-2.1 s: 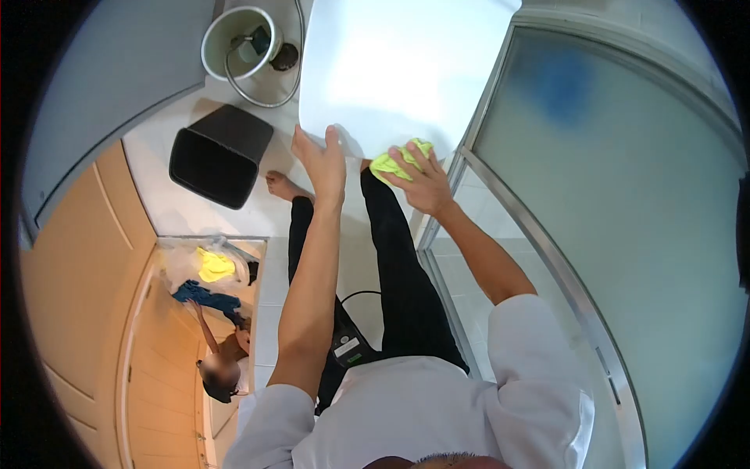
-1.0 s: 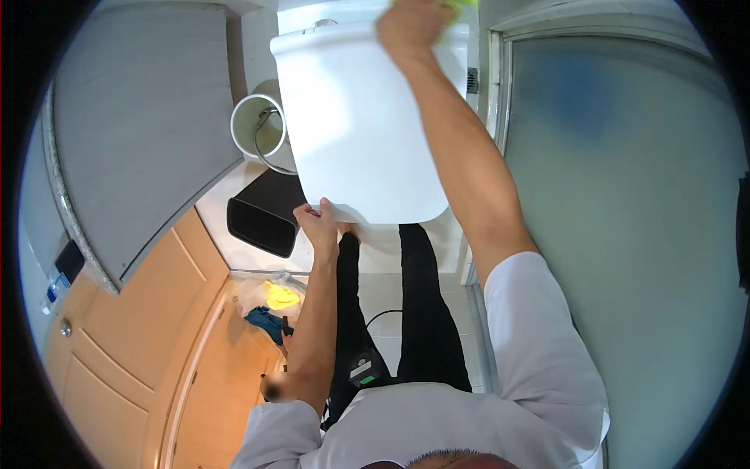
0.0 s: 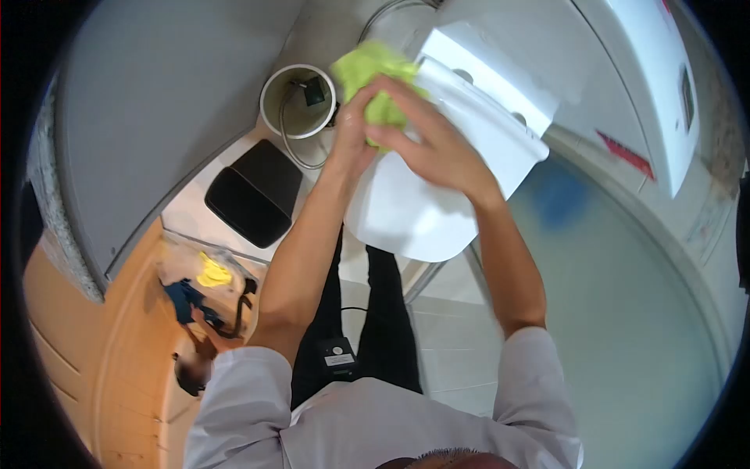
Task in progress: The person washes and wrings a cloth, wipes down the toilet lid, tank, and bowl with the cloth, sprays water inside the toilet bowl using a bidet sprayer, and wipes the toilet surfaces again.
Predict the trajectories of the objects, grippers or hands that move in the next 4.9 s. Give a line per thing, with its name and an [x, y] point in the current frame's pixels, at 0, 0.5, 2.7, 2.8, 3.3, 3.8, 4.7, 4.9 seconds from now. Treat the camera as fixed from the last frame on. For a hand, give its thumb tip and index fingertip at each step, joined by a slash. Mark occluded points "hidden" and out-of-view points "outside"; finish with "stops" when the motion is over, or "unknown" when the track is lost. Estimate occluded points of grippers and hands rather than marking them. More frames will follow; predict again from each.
lime green cloth: [375, 84] [511, 20] [385, 126] [371, 165] [245, 245] [291, 156] [290, 187] [295, 155]
left hand: [366, 77]/[378, 71] [517, 6]/outside [346, 161]/[350, 168] [354, 166]/[351, 167] [252, 245]/[237, 242] [285, 165]/[277, 150] [275, 162]/[276, 166] [291, 155]/[287, 159]

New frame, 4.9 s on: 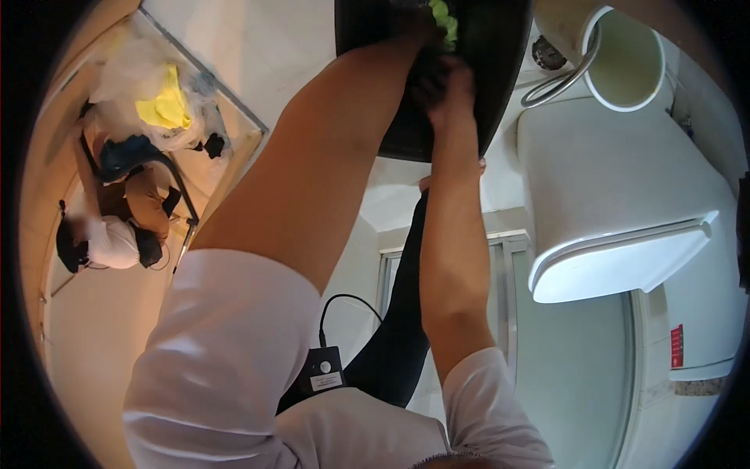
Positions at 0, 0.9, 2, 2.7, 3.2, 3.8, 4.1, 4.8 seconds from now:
lime green cloth: [444, 25] [424, 60] [399, 77] [700, 195] [643, 174] [512, 237] [564, 233] [513, 188]
left hand: [442, 19]/[426, 17] [456, 45]/[441, 35] [412, 29]/[409, 36] [525, 274]/[546, 249] [442, 216]/[449, 201] [512, 215]/[507, 205] [556, 195]/[570, 190] [443, 202]/[444, 186]
right hand: [446, 54]/[442, 52] [390, 79]/[403, 60] [399, 109]/[424, 83] [697, 194]/[705, 186] [638, 185]/[641, 175] [542, 195]/[558, 164] [567, 206]/[570, 173] [518, 200]/[514, 166]

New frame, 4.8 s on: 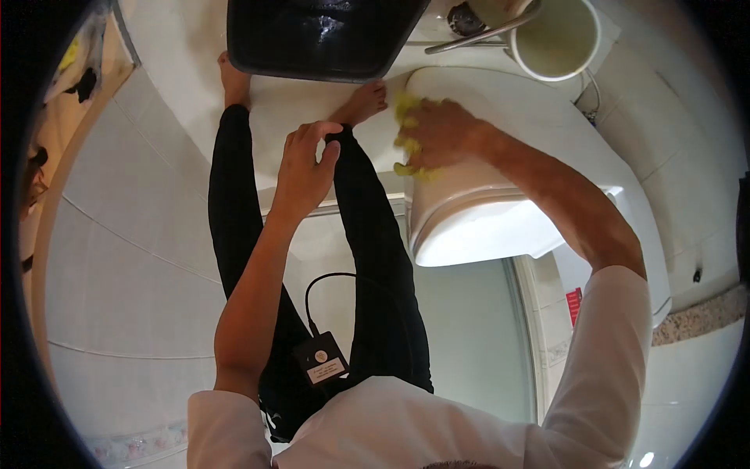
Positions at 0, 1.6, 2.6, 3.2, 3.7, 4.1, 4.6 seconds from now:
lime green cloth: [412, 137] [387, 221] [474, 231] [485, 189] [473, 170] [538, 229] [548, 268]
left hand: [336, 143]/[340, 124] [360, 186]/[362, 172] [533, 253]/[546, 249] [533, 252]/[545, 248] [535, 248]/[549, 243] stops
right hand: [418, 150]/[415, 115] [404, 216]/[397, 204] [487, 239]/[478, 219] [498, 198]/[495, 179] [486, 177]/[478, 161] [543, 235]/[545, 225] [548, 268]/[552, 266]

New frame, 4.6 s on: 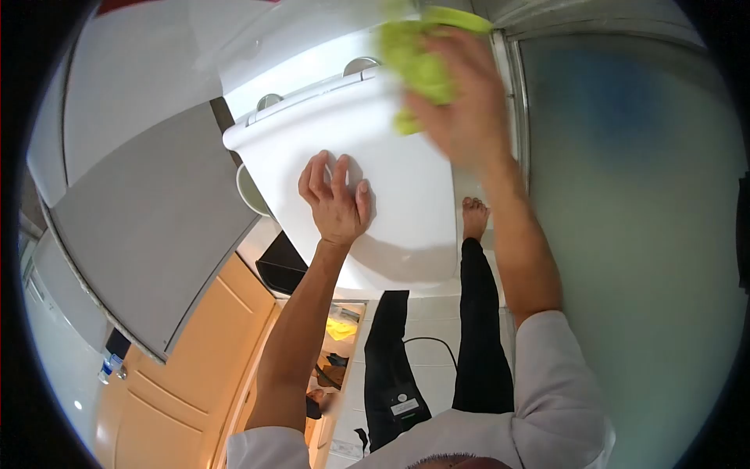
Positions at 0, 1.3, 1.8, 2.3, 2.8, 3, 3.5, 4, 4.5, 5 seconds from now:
lime green cloth: [420, 61] outside outside hidden hidden hidden hidden hidden hidden [55, 247]
left hand: [362, 179]/[343, 154] [364, 182]/[346, 157] [364, 184]/[346, 158] [362, 183]/[345, 153] [256, 210]/[195, 184] [47, 211]/[57, 198] unknown

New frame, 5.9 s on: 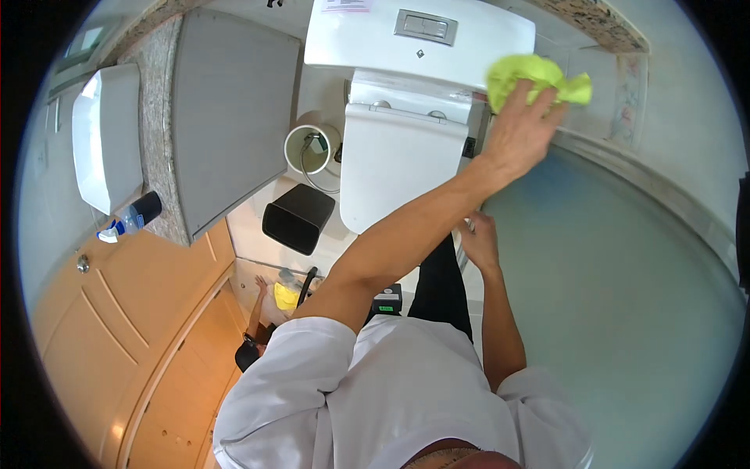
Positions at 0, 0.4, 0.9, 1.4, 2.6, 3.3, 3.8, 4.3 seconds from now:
lime green cloth: [531, 81] [512, 108] [459, 145] [446, 79] [384, 86] [451, 97] [458, 249] [446, 285]
white toilet lid: [398, 170] [398, 170] [398, 170] [398, 170] [398, 170] [398, 170] [403, 175] [381, 195]
left hand: [536, 120]/[552, 94] [492, 129]/[485, 99] [368, 58]/[349, 36] [330, 69]/[334, 47] [315, 210]/[317, 204] [340, 195]/[340, 186] [350, 192]/[339, 192] [318, 182]/[319, 172]
right hand: [461, 215]/[464, 207] [510, 118]/[535, 92] [470, 122]/[462, 95] [427, 96]/[422, 62] [376, 84]/[407, 73] [456, 120]/[439, 106] [468, 249]/[476, 243] [452, 275]/[457, 270]

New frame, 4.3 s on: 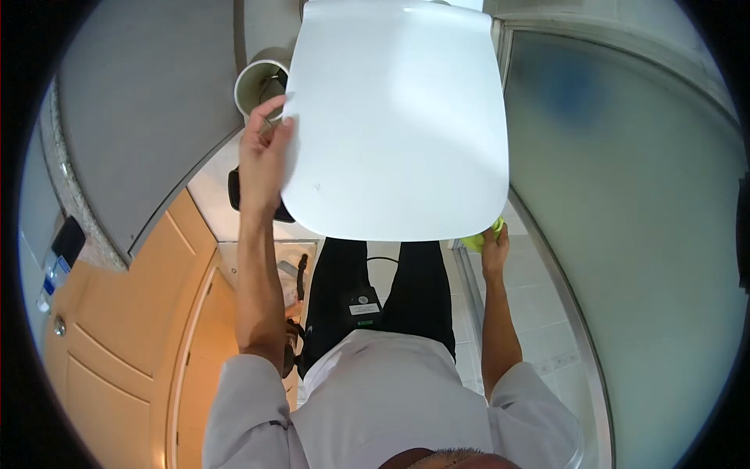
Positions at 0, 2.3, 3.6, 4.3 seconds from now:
lime green cloth: [482, 237] [442, 53] [301, 147] [343, 114]
white toilet lid: [396, 123] outside outside outside
chrome bidet sprayer: hidden hidden [316, 95] [348, 26]
left hand: [291, 116]/[290, 102] outside [293, 144]/[290, 134] [352, 31]/[353, 13]
right hand: [488, 223]/[491, 216] [449, 47]/[453, 34] [272, 119]/[298, 113] [323, 68]/[341, 68]

